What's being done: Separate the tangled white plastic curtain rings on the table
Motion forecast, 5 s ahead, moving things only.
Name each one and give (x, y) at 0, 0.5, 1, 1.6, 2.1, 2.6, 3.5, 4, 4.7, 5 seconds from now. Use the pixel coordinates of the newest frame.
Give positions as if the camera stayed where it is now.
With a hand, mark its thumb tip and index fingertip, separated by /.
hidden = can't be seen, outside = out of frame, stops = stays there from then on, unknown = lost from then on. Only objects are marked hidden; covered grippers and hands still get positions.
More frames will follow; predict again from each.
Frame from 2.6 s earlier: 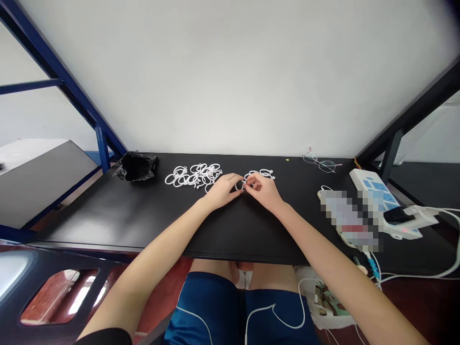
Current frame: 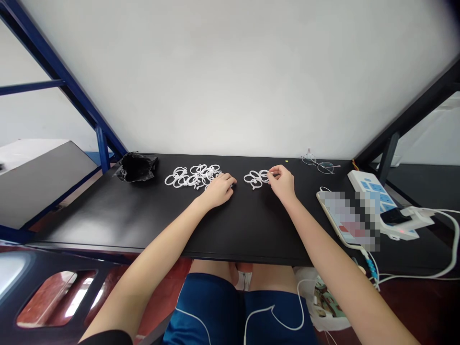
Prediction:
white plastic curtain ring: hidden hidden (228, 184) (232, 188) (230, 187) (232, 189) (240, 186) (239, 184) (239, 188) (238, 189)
left hand: (229, 187)/(237, 184) (232, 187)/(237, 184) (222, 189)/(232, 181) (224, 190)/(239, 185) (229, 190)/(235, 184) (230, 188)/(234, 188) (238, 187)/(239, 188) (236, 184)/(240, 183) (248, 191)/(246, 184) (246, 190)/(244, 190)
right hand: (269, 174)/(270, 173) (268, 176)/(267, 175) (267, 176)/(265, 175) (260, 176)/(260, 177) (259, 176)/(259, 177) (259, 177)/(257, 177) (245, 184)/(246, 192) (245, 191)/(244, 194) (245, 194)/(245, 194) (246, 195)/(242, 192)

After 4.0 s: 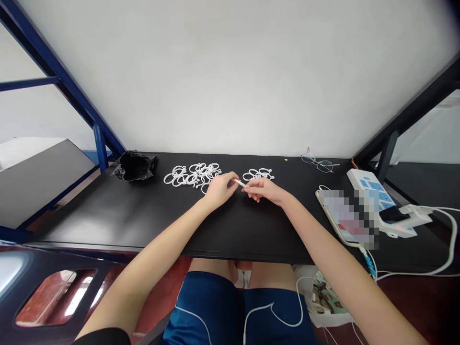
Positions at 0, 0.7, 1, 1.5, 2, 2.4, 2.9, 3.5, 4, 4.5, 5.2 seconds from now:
white plastic curtain ring: (239, 182) (238, 187) (237, 188) (236, 185) (239, 187) (240, 187) (240, 184) (240, 185) (244, 176) (259, 175) (258, 173)
left hand: (235, 183)/(239, 182) (247, 189)/(246, 183) (246, 189)/(243, 189) (237, 183)/(233, 193) (239, 182)/(239, 194) (240, 182)/(243, 185) (241, 175)/(237, 192) (241, 177)/(237, 191) (237, 171)/(240, 178) (204, 163)/(208, 162) (209, 173)/(213, 171)
right hand: (244, 190)/(244, 192) (244, 192)/(244, 193) (245, 193)/(242, 191) (245, 191)/(242, 190) (243, 185)/(243, 187) (240, 190)/(242, 192) (242, 185)/(245, 188) (242, 187)/(245, 189) (249, 176)/(249, 176) (263, 174)/(264, 174) (265, 172)/(264, 174)

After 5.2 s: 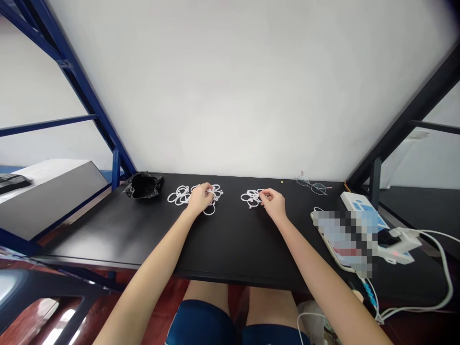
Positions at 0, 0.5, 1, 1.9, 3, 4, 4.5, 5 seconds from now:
white plastic curtain ring: (211, 191) (209, 184) (214, 188) (218, 190) (232, 199) (235, 198) stops
left hand: (209, 193)/(213, 191) (212, 184)/(210, 184) (217, 184)/(216, 188) (220, 193)/(220, 191) (235, 197)/(230, 198) (239, 204)/(239, 192) (238, 207)/(237, 197) (238, 210)/(234, 202)
right hand: (260, 193)/(260, 195) (260, 193)/(260, 195) (259, 194)/(259, 196) (258, 194)/(258, 197) (238, 208)/(237, 202) (238, 205)/(239, 208) stops

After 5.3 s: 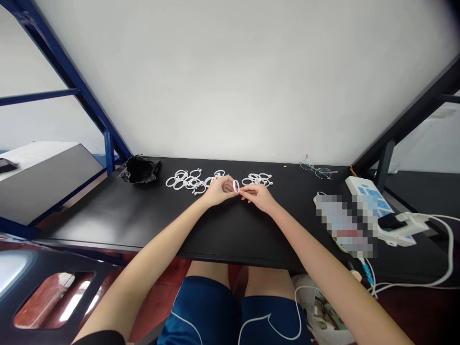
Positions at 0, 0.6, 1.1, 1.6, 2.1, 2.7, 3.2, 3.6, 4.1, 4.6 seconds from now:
white plastic curtain ring: (236, 186) (235, 186) (232, 188) (232, 189) (236, 183) (262, 180) (257, 178) hidden hidden hidden
left hand: (241, 194)/(235, 187) (242, 191)/(242, 181) (243, 190)/(235, 188) (242, 191)/(234, 189) (239, 185)/(239, 178) (218, 180)/(221, 176) (222, 180)/(221, 177) (223, 183)/(222, 178) (219, 177)/(223, 175) (223, 174)/(224, 172)
right hand: (239, 193)/(237, 193) (243, 193)/(242, 191) (240, 195)/(239, 194) (240, 193)/(239, 195) (243, 187)/(244, 187) (261, 179)/(262, 179) stops

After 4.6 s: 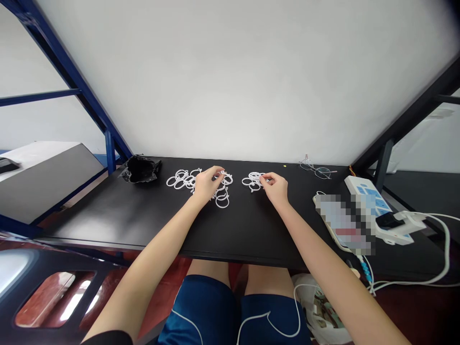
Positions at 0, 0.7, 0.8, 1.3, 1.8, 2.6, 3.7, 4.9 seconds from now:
white plastic curtain ring: (226, 177) (237, 183) (240, 185) (239, 187) (241, 187) (238, 187) (234, 182) (234, 181)
left hand: (223, 174)/(224, 172) (235, 180)/(231, 181) (236, 182)/(233, 183) (240, 186)/(238, 187) (242, 193)/(244, 179) (244, 195)/(243, 184) (239, 186)/(237, 179) (241, 189)/(238, 179)
right hand: (261, 177)/(261, 179) (238, 190)/(243, 172) (235, 195)/(236, 177) (239, 190)/(235, 181) (245, 184)/(240, 178) (244, 185)/(241, 173) (239, 188)/(241, 185) (240, 187)/(243, 186)

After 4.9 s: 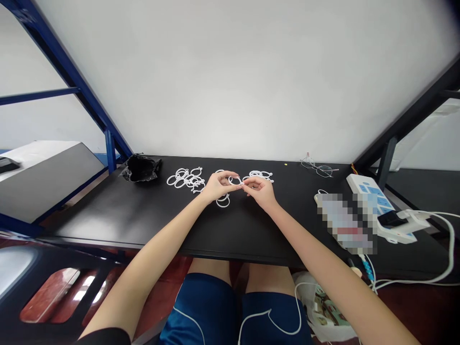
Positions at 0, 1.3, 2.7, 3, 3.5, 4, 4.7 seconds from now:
white plastic curtain ring: (235, 180) (236, 180) (255, 176) stops
left hand: (242, 187)/(238, 178) (241, 187)/(239, 175) (231, 176)/(228, 174) (224, 172)/(224, 169) (226, 184)/(228, 180) stops
right hand: (241, 185)/(243, 185) (242, 184)/(245, 186) (258, 180)/(260, 180) stops

